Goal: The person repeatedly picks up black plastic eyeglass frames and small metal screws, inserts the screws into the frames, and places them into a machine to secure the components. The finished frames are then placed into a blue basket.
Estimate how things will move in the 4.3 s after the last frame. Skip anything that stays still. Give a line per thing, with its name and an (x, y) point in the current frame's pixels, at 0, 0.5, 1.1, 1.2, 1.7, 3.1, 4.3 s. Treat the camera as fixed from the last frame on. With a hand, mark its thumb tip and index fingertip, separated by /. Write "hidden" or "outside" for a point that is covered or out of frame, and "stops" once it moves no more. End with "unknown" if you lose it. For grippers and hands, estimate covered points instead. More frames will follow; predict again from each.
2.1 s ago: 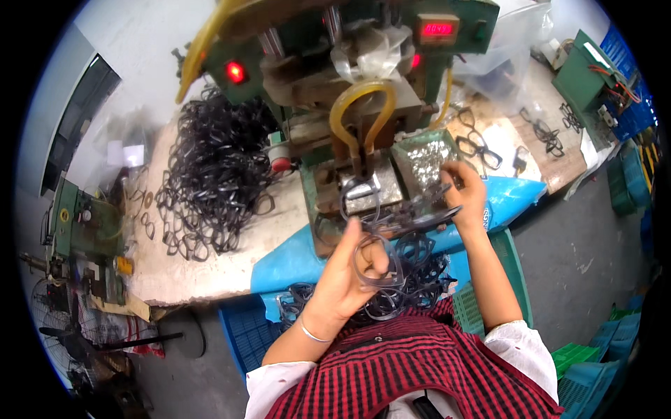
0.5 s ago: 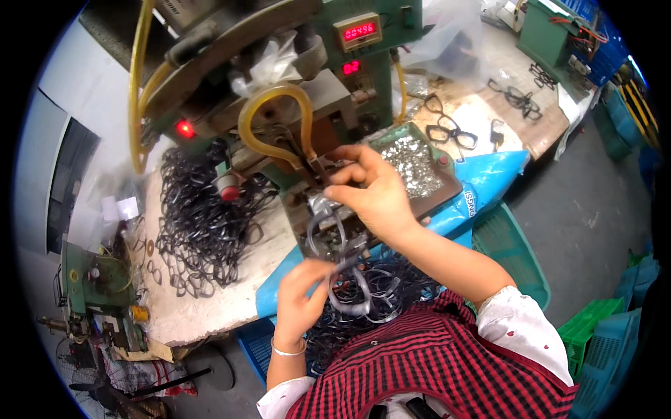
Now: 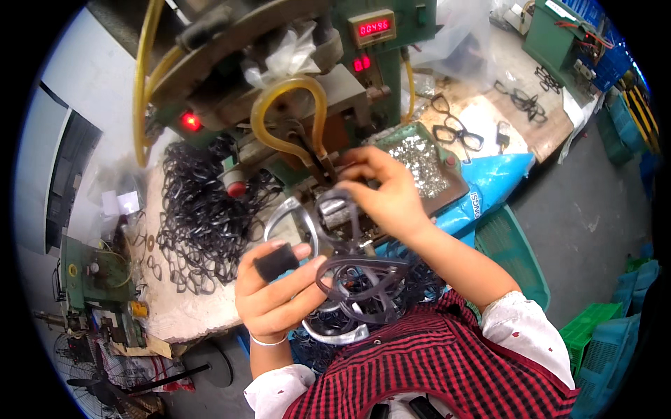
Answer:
bunch of dark eyeglass frames: (335, 251) (275, 243) (243, 209) (251, 208) (249, 185) (350, 280) (337, 248)
left hand: (328, 284)/(327, 286) (253, 262)/(258, 245) (225, 227)/(239, 202) (223, 244)/(235, 224) (224, 229)/(218, 205) (338, 287)/(349, 282) (345, 220)/(372, 241)
right hand: (352, 181)/(352, 158) (423, 172)/(425, 165) (427, 159)/(426, 151) (411, 153)/(407, 146) (340, 191)/(346, 149) (377, 238)/(368, 259) (419, 158)/(417, 153)

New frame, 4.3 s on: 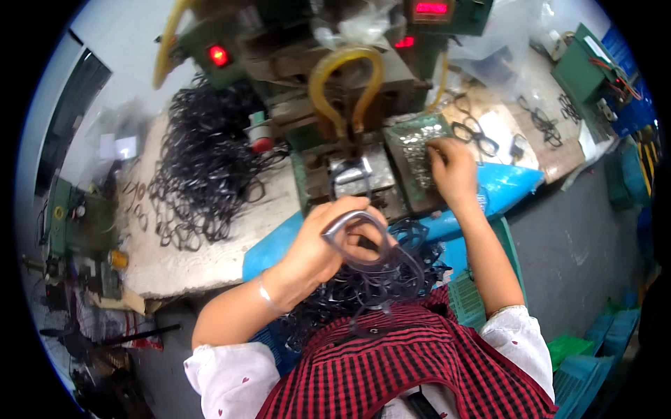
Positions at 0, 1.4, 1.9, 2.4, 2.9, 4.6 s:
dark plastic eyeglass frame: hidden (239, 191) (223, 187) (365, 202) (358, 204) (355, 219)
left hand: (359, 195)/(382, 222) (234, 199)/(239, 203) (221, 204)/(224, 195) (358, 241)/(375, 233) (350, 238)/(366, 225) (359, 263)/(390, 272)
right hand: (437, 150)/(436, 145) (376, 153)/(384, 124) (358, 161)/(373, 118) (433, 162)/(437, 155) (423, 159)/(429, 151) (360, 160)/(370, 125)

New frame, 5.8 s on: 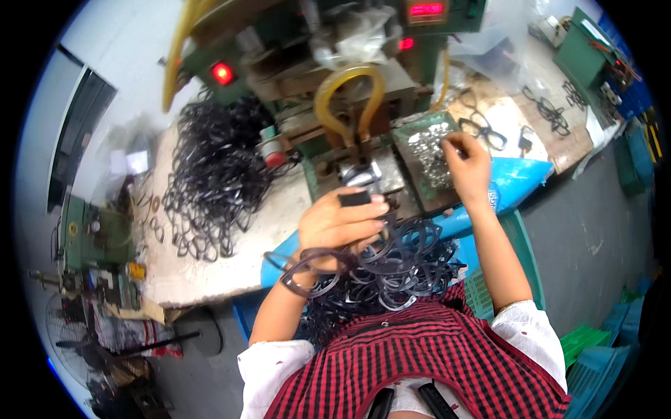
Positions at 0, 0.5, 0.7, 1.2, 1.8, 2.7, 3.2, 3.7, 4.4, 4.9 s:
dark plastic eyeglass frame: (312, 267) (334, 286) hidden hidden hidden (391, 236) (380, 230) (380, 230) (380, 230) hidden
dark plastic eyeglass frame: hidden hidden hidden hidden hidden hidden hidden hidden (263, 231) (368, 222)
left hand: (379, 232)/(381, 226) (342, 306)/(350, 264) (364, 283)/(370, 262) (379, 272)/(380, 260) (379, 271)/(385, 261) (381, 246)/(398, 231) (192, 235)/(185, 226) (267, 175)/(260, 176) (219, 200)/(230, 178) (350, 196)/(371, 220)
right hand: (445, 144)/(447, 140) (433, 150)/(432, 141) (428, 146)/(428, 138) (397, 157)/(397, 140) (369, 166)/(378, 129) (455, 188)/(463, 178) (444, 159)/(444, 153) (472, 182)/(472, 175) (370, 165)/(376, 128) (439, 165)/(441, 152)

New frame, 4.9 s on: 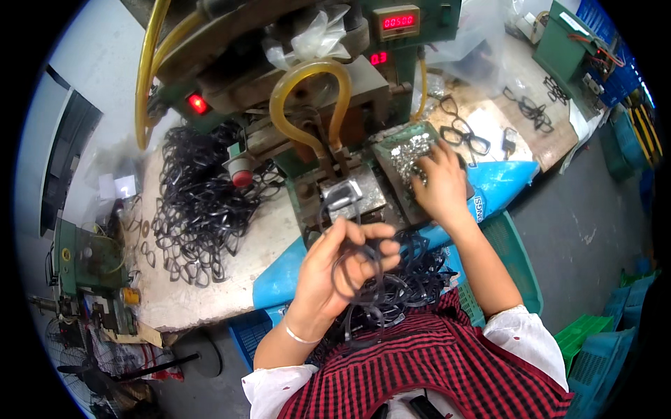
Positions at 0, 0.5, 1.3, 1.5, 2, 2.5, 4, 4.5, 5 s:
dark plastic eyeglass frame: (364, 309) (376, 300) (380, 281) (372, 280) (345, 282) (302, 284) (351, 239) (351, 239) hidden
dark plastic eyeglass frame: hidden hidden hidden hidden hidden hidden hidden (254, 217) (222, 183)
left hand: (331, 217)/(354, 239) (337, 209)/(354, 228) (342, 279)/(367, 262) (325, 240)/(363, 254) (342, 243)/(363, 262) (305, 316)/(320, 304) (217, 193)/(206, 200) (254, 214)/(255, 214) (222, 201)/(222, 175)
right hand: (420, 176)/(422, 163) (394, 158)/(395, 149) (432, 169)/(432, 163) (446, 190)/(446, 181) (359, 180)/(366, 148) (359, 197)/(358, 163) (421, 166)/(422, 159) (367, 176)/(372, 147) (348, 183)/(356, 146)

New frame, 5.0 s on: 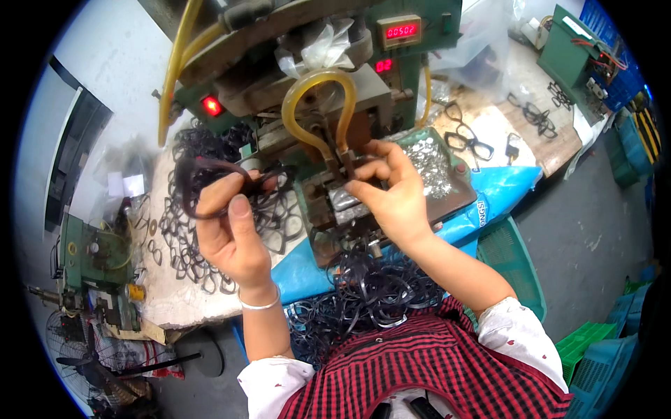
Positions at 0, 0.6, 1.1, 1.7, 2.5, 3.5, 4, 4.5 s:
dark plastic eyeglass frame: (233, 183) (358, 237) (371, 239) (371, 239) hidden hidden hidden hidden
dark plastic eyeglass frame: hidden hidden hidden hidden (236, 191) (355, 241) stops
left hand: (233, 200)/(233, 175) (357, 257)/(369, 243) (299, 357)/(304, 333) (254, 229)/(252, 224) (228, 203)/(233, 190) (311, 292)/(308, 282) (239, 241)/(235, 239) (265, 222)/(262, 222)
right hand: (353, 187)/(362, 152) (426, 172)/(429, 166) (424, 168)/(425, 163) (467, 193)/(469, 187) (352, 187)/(356, 155) (426, 176)/(430, 173) (436, 177)/(436, 171) (377, 176)/(376, 158)

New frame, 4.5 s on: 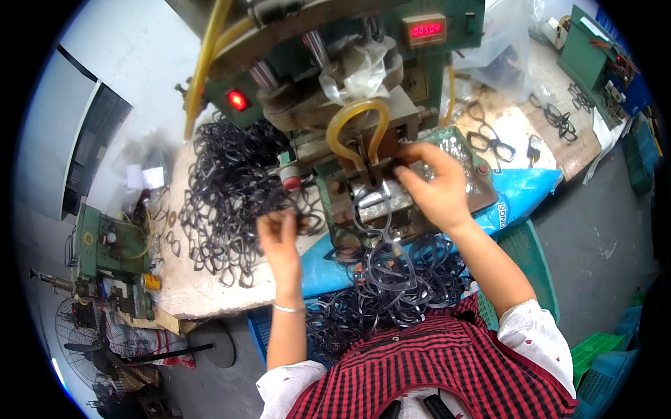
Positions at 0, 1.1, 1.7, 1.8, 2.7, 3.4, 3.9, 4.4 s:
dark plastic eyeglass frame: (281, 209) (378, 236) (382, 238) (382, 238) (382, 238) hidden hidden hidden
dark plastic eyeglass frame: hidden hidden hidden hidden (309, 200) (378, 231) (381, 236) (381, 236)
left hand: (287, 216)/(284, 217) (381, 253)/(391, 241) (344, 316)/(358, 291) (324, 332)/(336, 312) (308, 197)/(302, 189) (376, 252)/(389, 240) (387, 275)/(392, 253) (309, 206)/(302, 206)
right hand: (401, 173)/(401, 155) (468, 174)/(472, 156) (455, 172)/(457, 169) (455, 172)/(456, 168) (389, 180)/(392, 156) (433, 166)/(437, 136) (444, 179)/(449, 175) (436, 176)/(437, 171)

